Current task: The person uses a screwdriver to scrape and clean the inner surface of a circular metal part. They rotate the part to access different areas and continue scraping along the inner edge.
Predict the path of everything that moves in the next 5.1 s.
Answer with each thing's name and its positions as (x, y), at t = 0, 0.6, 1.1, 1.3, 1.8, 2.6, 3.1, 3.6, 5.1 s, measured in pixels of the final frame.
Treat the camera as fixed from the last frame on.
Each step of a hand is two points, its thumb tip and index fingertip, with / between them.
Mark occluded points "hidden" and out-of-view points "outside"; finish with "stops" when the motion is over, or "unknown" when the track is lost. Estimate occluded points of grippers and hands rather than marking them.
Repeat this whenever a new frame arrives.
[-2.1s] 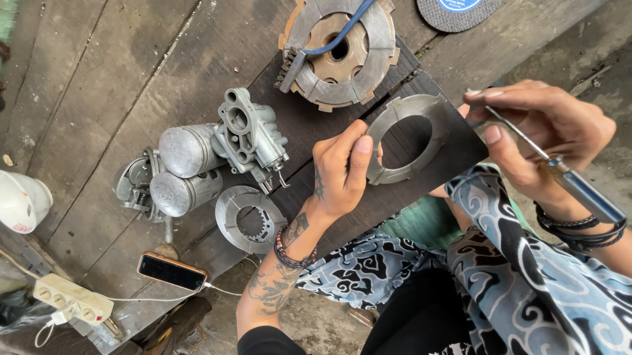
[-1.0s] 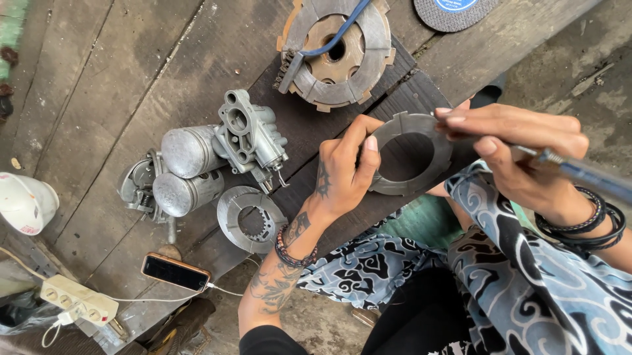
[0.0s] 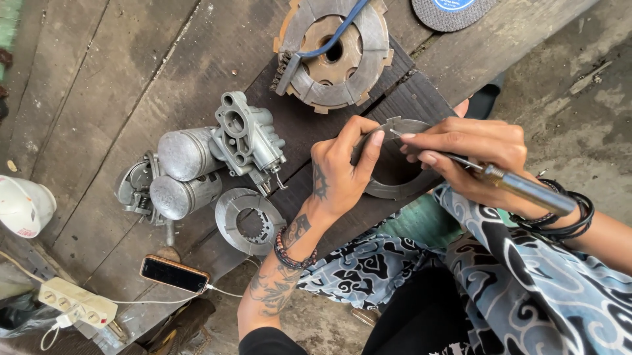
grey metal clutch ring with outer tabs: (399, 160) (399, 157) (397, 156) (396, 155) (394, 155) (394, 156) (385, 158) (393, 163) (391, 162)
blue-handled screwdriver: (486, 173) (487, 163) (486, 150) (481, 157) (477, 151) (543, 149) (536, 168) (504, 168) (491, 169)
left hand: (380, 134)/(377, 135) (382, 133)/(375, 133) (380, 132)/(374, 132) (379, 130)/(372, 129) (377, 131)/(372, 129) (359, 137)/(368, 116) (376, 132)/(371, 130) (386, 136)/(379, 131) (384, 135)/(377, 128)
right hand: (418, 156)/(407, 143) (417, 142)/(413, 136) (415, 132)/(402, 128) (413, 140)/(404, 135) (412, 127)/(399, 125) (455, 127)/(447, 123) (449, 142)/(441, 140) (425, 146)/(420, 142) (419, 142)/(413, 139)

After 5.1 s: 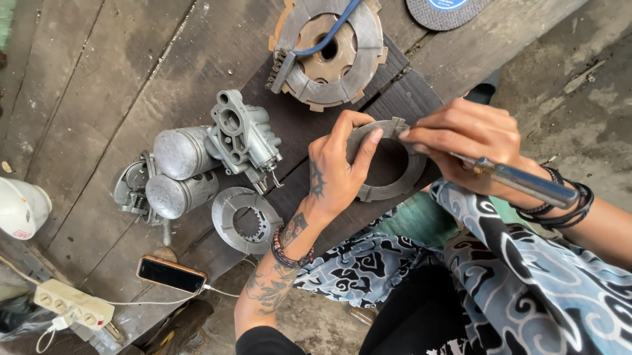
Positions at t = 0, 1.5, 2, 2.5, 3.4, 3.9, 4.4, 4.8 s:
grey metal clutch ring with outer tabs: (385, 160) (375, 153) (377, 152) (372, 164) (380, 161) stops
blue-handled screwdriver: (484, 166) (513, 149) (482, 189) (482, 198) (483, 194) (485, 188) (479, 183) (475, 183)
left hand: (379, 133)/(371, 126) (349, 132)/(349, 127) (379, 129)/(367, 108) (382, 134)/(365, 126) (396, 136)/(370, 116) stops
right hand: (413, 139)/(407, 137) (432, 164)/(423, 165) (418, 184)/(409, 180) (415, 194)/(409, 192) (415, 188)/(409, 183) (419, 186)/(412, 185) (415, 191)/(414, 192) (410, 189)/(408, 187)

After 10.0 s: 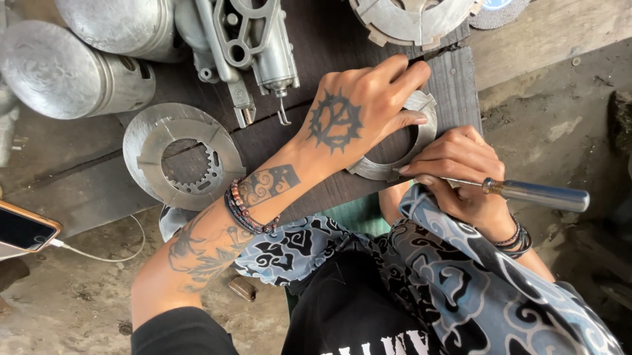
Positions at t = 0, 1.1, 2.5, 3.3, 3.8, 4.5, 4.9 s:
right hand: (408, 176)/(406, 174) (409, 168)/(405, 168) (404, 175)/(406, 174) (408, 178)/(407, 179) (405, 180)/(405, 179) (404, 182)/(401, 186) (407, 184)/(405, 185)

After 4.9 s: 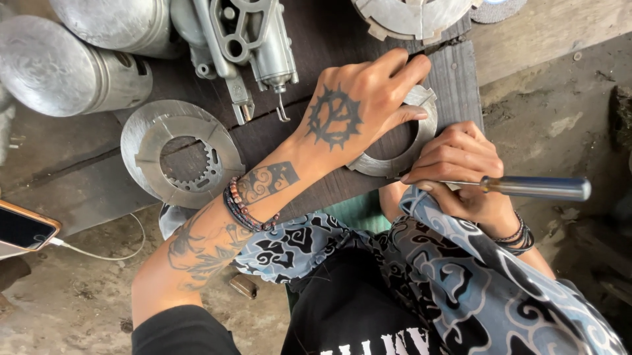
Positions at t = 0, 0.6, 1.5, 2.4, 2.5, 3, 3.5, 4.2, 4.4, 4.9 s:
grey metal clutch ring with outer tabs: (392, 131) (401, 148) (433, 144) (413, 139) (421, 138) stops
blue-handled screwdriver: (486, 184) (550, 166) (580, 144) (581, 147) (582, 146) (538, 157) (517, 134) (523, 122) (524, 118) (519, 121)
left hand: (416, 113)/(412, 75) (434, 105)/(429, 112) (461, 192)/(452, 167) (432, 195)/(439, 163) (443, 198)/(440, 164) (426, 84)/(419, 81) (423, 79)/(409, 82) (404, 105)/(415, 80) (408, 105)/(414, 83) (410, 104)/(413, 85)
right hand: (411, 182)/(409, 183) (494, 169)/(453, 163) (528, 142)/(482, 141) (521, 145)/(479, 142) (521, 144)/(479, 141) (478, 125)/(458, 120) (461, 105)/(450, 107) (465, 94)/(454, 93) (461, 97)/(453, 96) (455, 100)/(450, 101)

